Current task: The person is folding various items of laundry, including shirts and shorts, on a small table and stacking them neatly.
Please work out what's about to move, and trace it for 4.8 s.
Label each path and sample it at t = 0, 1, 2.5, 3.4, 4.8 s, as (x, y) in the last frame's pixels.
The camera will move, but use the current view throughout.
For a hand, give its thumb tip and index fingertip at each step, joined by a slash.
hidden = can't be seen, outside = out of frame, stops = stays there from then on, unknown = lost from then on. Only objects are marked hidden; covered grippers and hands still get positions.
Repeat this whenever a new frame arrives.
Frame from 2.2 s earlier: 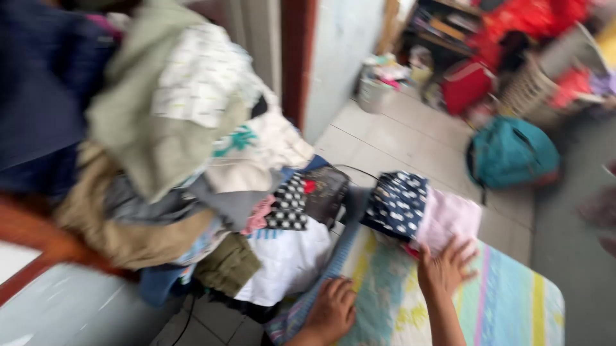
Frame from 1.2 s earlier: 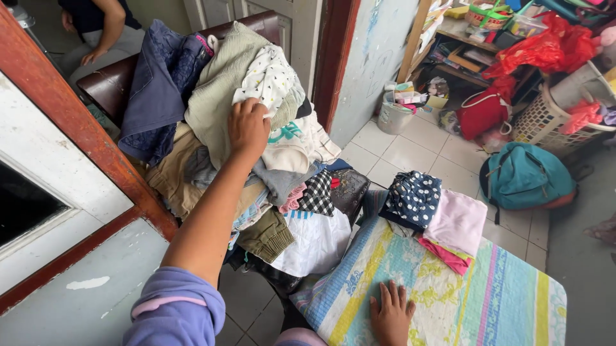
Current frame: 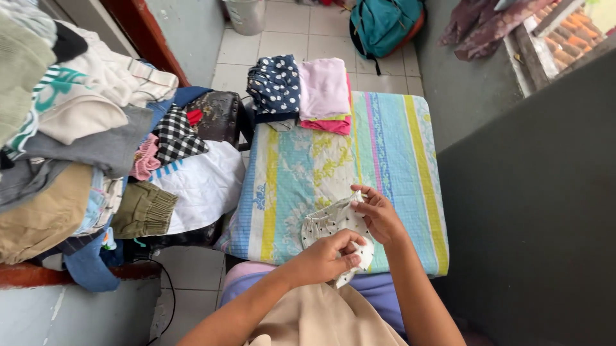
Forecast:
small white patterned shorts: (336, 235) (364, 165) (339, 219) (354, 193) (336, 219)
left hand: (359, 259)/(362, 246) (326, 189)/(323, 189) (349, 221)/(346, 218) (335, 216)/(332, 219) (325, 212)/(316, 226)
right hand: (355, 204)/(356, 188) (413, 214)/(406, 210) (348, 235)/(353, 227) (391, 228)/(387, 224) (361, 215)/(357, 202)

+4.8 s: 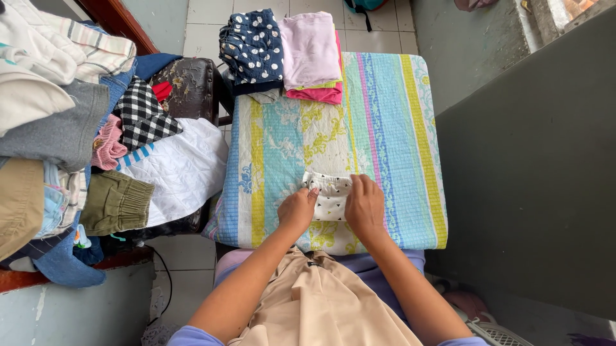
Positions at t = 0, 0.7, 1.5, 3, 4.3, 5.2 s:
small white patterned shorts: (329, 197) (328, 199) (323, 199) (339, 182) (343, 208) (343, 203)
left hand: (318, 189)/(309, 203) (321, 192)/(309, 200) (311, 201)/(296, 196) (305, 201)/(301, 199) (304, 185)/(305, 174) (310, 172)/(307, 171)
right hand: (355, 190)/(352, 176) (324, 212)/(333, 180) (322, 218)/(333, 184) (388, 177)/(390, 171) (389, 203)/(394, 193) (394, 201)/(392, 202)

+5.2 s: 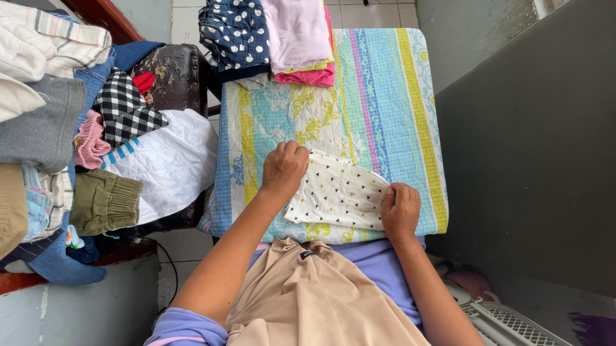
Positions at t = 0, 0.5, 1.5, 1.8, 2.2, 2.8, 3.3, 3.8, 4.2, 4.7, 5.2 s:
small white patterned shorts: (339, 192) (338, 192) (347, 188) (346, 191) (345, 191) (341, 193) (341, 194) (308, 185) (314, 178) (316, 183) (313, 190)
left hand: (304, 161)/(300, 161) (309, 161)/(311, 155) (297, 208)/(299, 205) (301, 204)/(302, 203) (305, 188)/(301, 179) (305, 198)/(298, 198) (326, 218)/(323, 210) (322, 220)/(322, 215) (319, 221)/(317, 223) (310, 206)/(308, 202) (317, 217)/(305, 196)
right hand: (392, 188)/(390, 189) (390, 189)/(387, 186) (320, 224)/(322, 190) (321, 229)/(318, 200) (343, 227)/(346, 198) (370, 203)/(384, 187) (379, 195)/(389, 195) (307, 166)/(319, 162) (307, 187)/(305, 171) (335, 188)/(313, 174) (322, 193)/(318, 187)

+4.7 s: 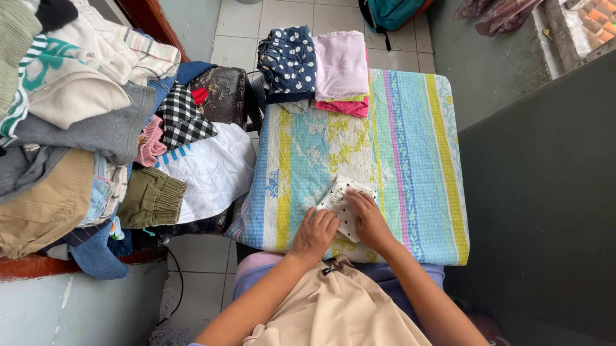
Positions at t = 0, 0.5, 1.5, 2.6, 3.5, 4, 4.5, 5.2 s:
small white patterned shorts: (345, 204) (343, 210) (329, 221) (288, 22) (286, 58) stops
sage green textured shorts: (12, 58) (12, 58) (12, 58) (12, 58) (12, 58) (12, 58) outside (355, 224)
left hand: (336, 226)/(335, 221) (343, 236)/(334, 215) (316, 208)/(316, 208) (295, 196)/(285, 174) (300, 200)/(283, 177) (40, 83)/(13, 54) (65, 88)/(40, 69) (366, 203)/(367, 185)
right hand: (360, 211)/(341, 196) (350, 214)/(346, 208) (330, 241)/(334, 203) (302, 64)/(293, 18) (320, 191)/(317, 175) (323, 198)/(323, 181) (321, 192)/(318, 189) (390, 198)/(384, 193)

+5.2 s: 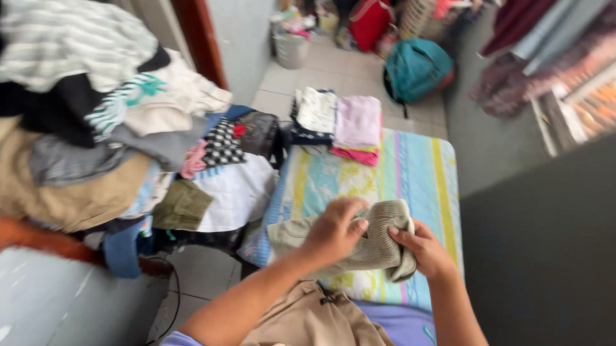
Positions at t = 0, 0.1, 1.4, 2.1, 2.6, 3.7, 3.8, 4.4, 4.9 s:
sage green textured shorts: (356, 245) (361, 250) (378, 218) (354, 231) (342, 235) (340, 230) (340, 229) (338, 232) (342, 243)
left hand: (367, 227)/(370, 213) (377, 229)/(381, 208) (331, 214)/(318, 209) (291, 254)/(304, 246) (271, 263)/(286, 262) (297, 243)/(290, 237) (303, 241)/(300, 231) (306, 227)/(296, 209) (299, 212)/(300, 201)
right hand: (390, 230)/(386, 226) (392, 237)/(390, 241) (421, 139)/(428, 121) (369, 327)/(371, 300) (393, 319)/(385, 312) (384, 241)/(393, 246) (382, 238)/(395, 234) (355, 240)/(365, 224) (370, 191)/(361, 177)

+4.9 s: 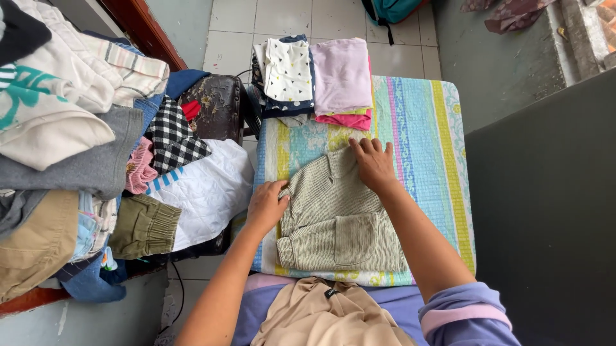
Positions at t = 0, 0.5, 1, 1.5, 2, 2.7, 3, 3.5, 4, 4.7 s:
sage green textured shorts: (339, 213) (341, 231) (339, 237) (339, 234) (338, 235) (339, 242) (351, 239) (365, 236) (361, 235) (357, 234)
left hand: (287, 197)/(285, 182) (282, 215)/(290, 210) (279, 240)/(284, 243) (328, 246)/(320, 216) (296, 234)/(275, 215) (305, 254)/(293, 248) (325, 250)/(314, 245) (343, 229)/(336, 216) (336, 230)/(328, 227) (337, 232)/(327, 225)
right hand: (363, 156)/(352, 141) (405, 222)/(401, 229) (395, 252)/(389, 257) (347, 239)/(368, 204) (342, 245)/(360, 210) (340, 261)/(342, 223) (324, 281)/(327, 247) (374, 235)/(373, 232) (375, 231)/(399, 214) (353, 198)/(363, 202)

